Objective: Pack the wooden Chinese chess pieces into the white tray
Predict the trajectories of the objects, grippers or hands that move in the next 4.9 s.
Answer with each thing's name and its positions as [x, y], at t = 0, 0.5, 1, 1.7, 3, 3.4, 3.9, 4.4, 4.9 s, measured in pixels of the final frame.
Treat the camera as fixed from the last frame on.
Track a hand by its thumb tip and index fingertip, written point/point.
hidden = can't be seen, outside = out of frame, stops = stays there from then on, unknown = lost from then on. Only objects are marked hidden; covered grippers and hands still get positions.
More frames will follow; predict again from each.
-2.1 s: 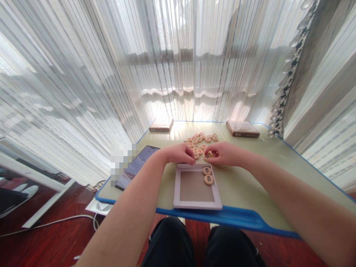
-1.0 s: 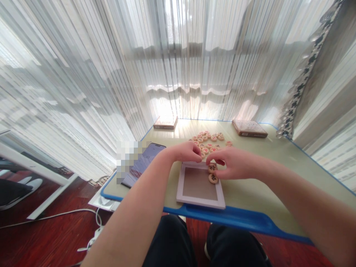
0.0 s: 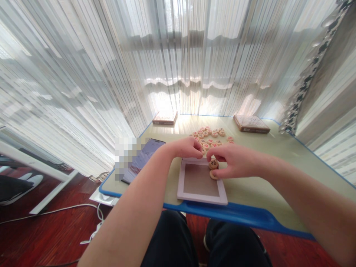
left hand: [199, 157]/[198, 159] [199, 157]/[197, 158] [199, 158]/[197, 158] [199, 158]/[197, 158] [190, 142]/[197, 143] [185, 139]/[191, 133] [187, 138]/[191, 132] [193, 137]/[196, 137] [210, 145]/[210, 143]
right hand: [217, 172]/[212, 166] [218, 176]/[217, 169] [218, 173]/[216, 169] [216, 155]/[211, 153] [216, 146]/[214, 144] [207, 149]/[203, 145] [211, 147]/[209, 149] [209, 150]/[202, 146] [214, 144]/[211, 145]

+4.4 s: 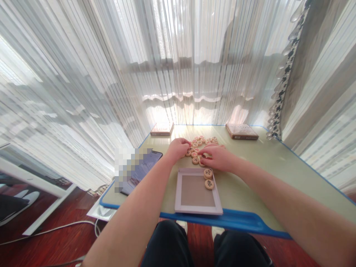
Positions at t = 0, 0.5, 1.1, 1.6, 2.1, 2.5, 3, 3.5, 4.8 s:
white square tray: [198, 191] [198, 191] [193, 188] [190, 182] [192, 184] [194, 183] [191, 182] [191, 181] [190, 177]
round wooden chess piece: [209, 184] [209, 184] [209, 184] [209, 184] [209, 184] [209, 184] [209, 184] [209, 184] [199, 169]
round wooden chess piece: [208, 174] [208, 174] [208, 174] [208, 174] [208, 174] [208, 174] [208, 174] [208, 174] [198, 162]
left hand: [188, 147]/[191, 147] [202, 155]/[202, 153] [194, 167]/[199, 165] [193, 163]/[195, 163] [198, 164]/[198, 161] [195, 163]/[195, 164] [196, 163]/[196, 162] [197, 162]/[195, 163] [195, 159]/[197, 159]
right hand: [202, 160]/[197, 156] [207, 153]/[205, 154] [205, 157]/[204, 158] [206, 158]/[203, 156] [208, 156]/[199, 157] [206, 155]/[201, 155] [211, 155]/[202, 158] [207, 158]/[204, 155] [201, 172]/[198, 168]

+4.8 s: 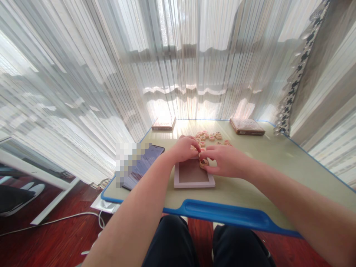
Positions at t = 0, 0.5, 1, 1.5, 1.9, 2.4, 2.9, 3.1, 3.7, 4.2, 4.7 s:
round wooden chess piece: hidden hidden hidden hidden hidden [203, 137] [206, 140] [207, 142] stops
left hand: [198, 153]/[201, 153] [199, 153]/[201, 154] [198, 150]/[200, 148] [180, 138]/[184, 133] [184, 145]/[184, 142] [203, 143]/[203, 137] [209, 144]/[210, 143] [209, 145]/[209, 145] [207, 152]/[208, 144] stops
right hand: [206, 166]/[202, 163] [205, 165]/[203, 163] [208, 147]/[210, 151] [207, 149]/[207, 150] [208, 146]/[207, 147] [208, 146]/[203, 139] [211, 143]/[206, 139] [209, 145]/[205, 143] [210, 150]/[206, 147] [210, 150]/[207, 148] [211, 150]/[206, 143]

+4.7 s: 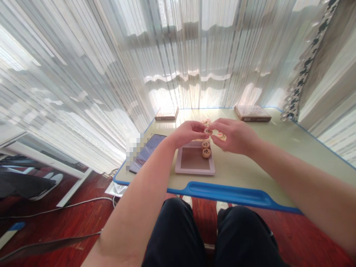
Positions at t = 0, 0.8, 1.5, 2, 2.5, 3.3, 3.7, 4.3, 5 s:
round wooden chess piece: [207, 131] [205, 131] [202, 148] [194, 156] [196, 159] [204, 159] [204, 159] [205, 158] [210, 156]
left hand: [210, 139]/[210, 132] [210, 139]/[210, 134] [199, 135]/[191, 141] [197, 140]/[192, 143] [194, 139]/[192, 143] [194, 138]/[192, 142] [194, 138]/[193, 143] [195, 138]/[192, 142] [196, 144]/[200, 144]
right hand: [213, 137]/[208, 131] [209, 137]/[204, 135] [204, 155]/[199, 150] [198, 161]/[195, 157] [199, 163]/[198, 165] [204, 164]/[200, 166] [204, 161]/[205, 165] [206, 162]/[207, 165] [221, 129]/[221, 130]

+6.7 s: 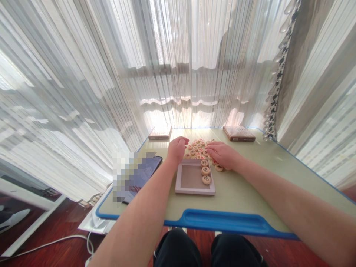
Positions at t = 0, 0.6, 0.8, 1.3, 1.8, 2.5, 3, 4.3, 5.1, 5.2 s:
left hand: [184, 142]/[189, 143] [188, 146]/[193, 148] [189, 148]/[196, 147] [190, 149]/[195, 148] [188, 149]/[192, 149] [185, 152]/[192, 149] [186, 153]/[196, 151] [196, 155]/[199, 150] [202, 154]/[202, 150] [202, 154]/[202, 151]

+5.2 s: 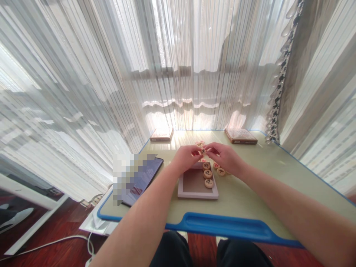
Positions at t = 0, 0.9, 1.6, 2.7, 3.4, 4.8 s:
white square tray: [197, 181] [197, 181] [197, 181] [192, 177] stops
round wooden chess piece: [209, 183] [209, 183] [209, 183] [209, 183] [202, 178] [202, 178]
round wooden chess piece: [203, 151] [205, 154] [205, 160] hidden hidden hidden
left hand: [202, 155]/[203, 152] [205, 156]/[203, 156] [202, 157]/[200, 162] [192, 159]/[197, 161] stops
right hand: [207, 152]/[204, 150] [206, 156]/[204, 151] [206, 156]/[206, 154] [205, 175]/[200, 170] [203, 182]/[201, 180] [207, 167]/[202, 171]

